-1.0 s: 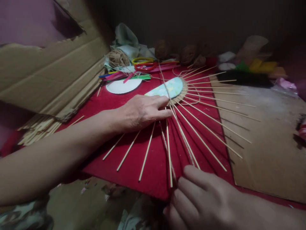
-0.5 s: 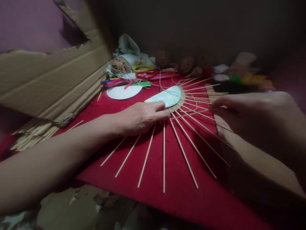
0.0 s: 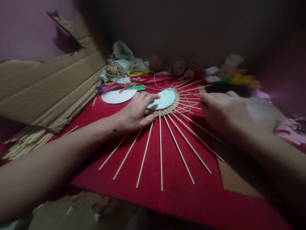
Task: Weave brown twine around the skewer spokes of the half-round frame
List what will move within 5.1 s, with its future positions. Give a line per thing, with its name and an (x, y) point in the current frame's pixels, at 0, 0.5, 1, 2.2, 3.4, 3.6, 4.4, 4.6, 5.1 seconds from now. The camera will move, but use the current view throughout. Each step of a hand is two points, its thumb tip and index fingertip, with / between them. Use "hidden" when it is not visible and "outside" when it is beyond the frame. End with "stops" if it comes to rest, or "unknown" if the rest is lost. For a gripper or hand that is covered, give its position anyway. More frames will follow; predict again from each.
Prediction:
half-round frame with skewer spokes: (162, 100) (162, 100) (159, 101) (159, 101) (156, 103) stops
brown twine strand: (187, 108) (184, 104) (178, 99) (171, 115) (192, 136) (194, 135) (193, 137) (190, 141) (193, 132)
left hand: (154, 116)/(160, 101) (154, 113)/(158, 101) (144, 117)/(149, 100) (159, 119)/(156, 120) (162, 121)/(163, 129) stops
right hand: (206, 103)/(204, 107) (197, 106)/(188, 104) (177, 117)/(179, 122) (175, 122)/(173, 126) (197, 217)/(185, 207) (201, 213)/(190, 207) (197, 192)/(187, 188) (190, 224)/(176, 206) (217, 164)/(215, 171)

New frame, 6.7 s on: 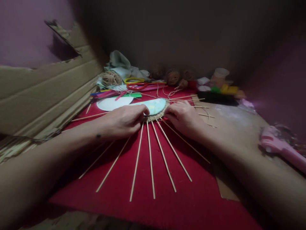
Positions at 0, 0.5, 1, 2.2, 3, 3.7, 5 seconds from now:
brown twine strand: (168, 105) (168, 107) (178, 125) (196, 135) (181, 102) (171, 97) (173, 97)
left hand: (140, 122)/(146, 119) (151, 120)/(152, 122) (152, 122)/(154, 124) (159, 128)/(160, 131) (152, 123)/(158, 122) (151, 124)/(161, 118) (127, 112)/(134, 107)
right hand: (166, 114)/(166, 118) (167, 114)/(166, 118) (182, 153)/(188, 164) (205, 198)/(207, 205) (199, 90)/(199, 92) (184, 102)/(174, 100) (172, 114)/(170, 115)

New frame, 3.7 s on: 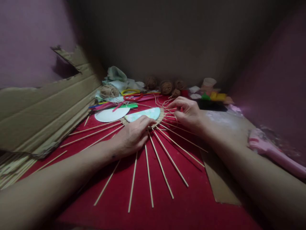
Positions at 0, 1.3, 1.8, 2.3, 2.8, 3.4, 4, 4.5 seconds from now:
half-round frame with skewer spokes: (144, 116) (144, 121) (144, 117) (150, 114) (152, 112) stops
brown twine strand: (165, 106) (167, 106) (172, 106) (172, 112) (171, 105) (171, 112) (176, 118) (186, 130)
left hand: (147, 133)/(156, 126) (124, 122)/(131, 117) (127, 112)/(132, 108) (56, 75)/(59, 75) (57, 81)/(61, 81) (154, 126)/(155, 127) (157, 125)/(158, 127) (158, 125)/(158, 126)
right hand: (177, 111)/(168, 109) (166, 121)/(165, 123) (171, 121)/(165, 120) (179, 115)/(177, 117) (173, 118)/(169, 118) (167, 124)/(163, 128) (183, 123)/(182, 130) (193, 176)/(195, 188)

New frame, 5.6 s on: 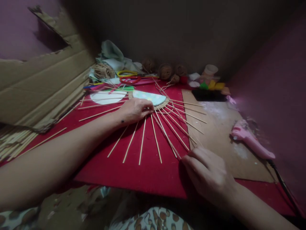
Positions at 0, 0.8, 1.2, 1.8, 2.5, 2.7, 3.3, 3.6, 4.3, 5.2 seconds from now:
brown twine strand: (182, 121) (183, 123) (182, 120) (178, 97) (187, 108) (189, 110) (190, 111) (174, 107) (187, 116) (188, 117)
left hand: (152, 112)/(152, 112) (152, 112)/(152, 112) (152, 112)/(152, 112) (152, 112)/(155, 110) (140, 101)/(139, 96) (149, 103)/(150, 100) (160, 109)/(156, 111) (161, 110)/(157, 112) (166, 113)/(167, 111) (166, 114)/(165, 117)
right hand: (187, 162)/(182, 164) (189, 172)/(179, 164) (198, 150)/(190, 145) (192, 89)/(190, 90) (164, 106)/(163, 109) (164, 106)/(163, 108) (165, 106)/(163, 109) (182, 118)/(182, 123) (201, 148)/(200, 151) (205, 149)/(204, 154)

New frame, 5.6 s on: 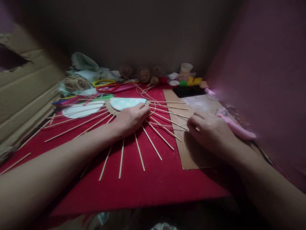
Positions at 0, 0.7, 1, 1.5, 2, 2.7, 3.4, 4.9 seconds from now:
half-round frame with skewer spokes: (128, 105) (127, 105) (127, 105) (126, 105) (127, 105) (127, 106) (126, 106) (123, 100)
brown twine strand: (169, 112) (169, 115) (168, 110) (157, 96) (157, 94) (157, 92) (165, 104) (173, 91)
left hand: (148, 115)/(147, 116) (145, 116)/(150, 117) (147, 116)/(147, 120) (144, 111)/(144, 112) (143, 114)/(140, 96) (142, 117)/(141, 103) (142, 117)/(146, 111) (140, 102)/(136, 95)
right hand: (191, 126)/(190, 132) (190, 139)/(190, 144) (189, 107)/(187, 111) (169, 83)/(169, 83) (166, 82)/(170, 82) (167, 82)/(169, 84) (197, 115)/(200, 118) (192, 100)/(194, 107)

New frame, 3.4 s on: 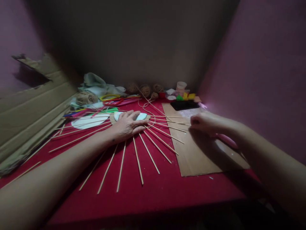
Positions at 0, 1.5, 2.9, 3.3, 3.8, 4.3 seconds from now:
brown twine strand: (165, 116) (171, 105) (160, 109) (164, 109) (167, 111) (167, 110)
left hand: (144, 128)/(148, 123) (143, 115)/(139, 109) (148, 121)/(141, 117) (147, 121)/(142, 116) stops
right hand: (193, 126)/(195, 129) (187, 113)/(190, 119) (162, 116)/(160, 118) (174, 120)/(174, 123) (190, 134)/(188, 137) (189, 123)/(189, 126)

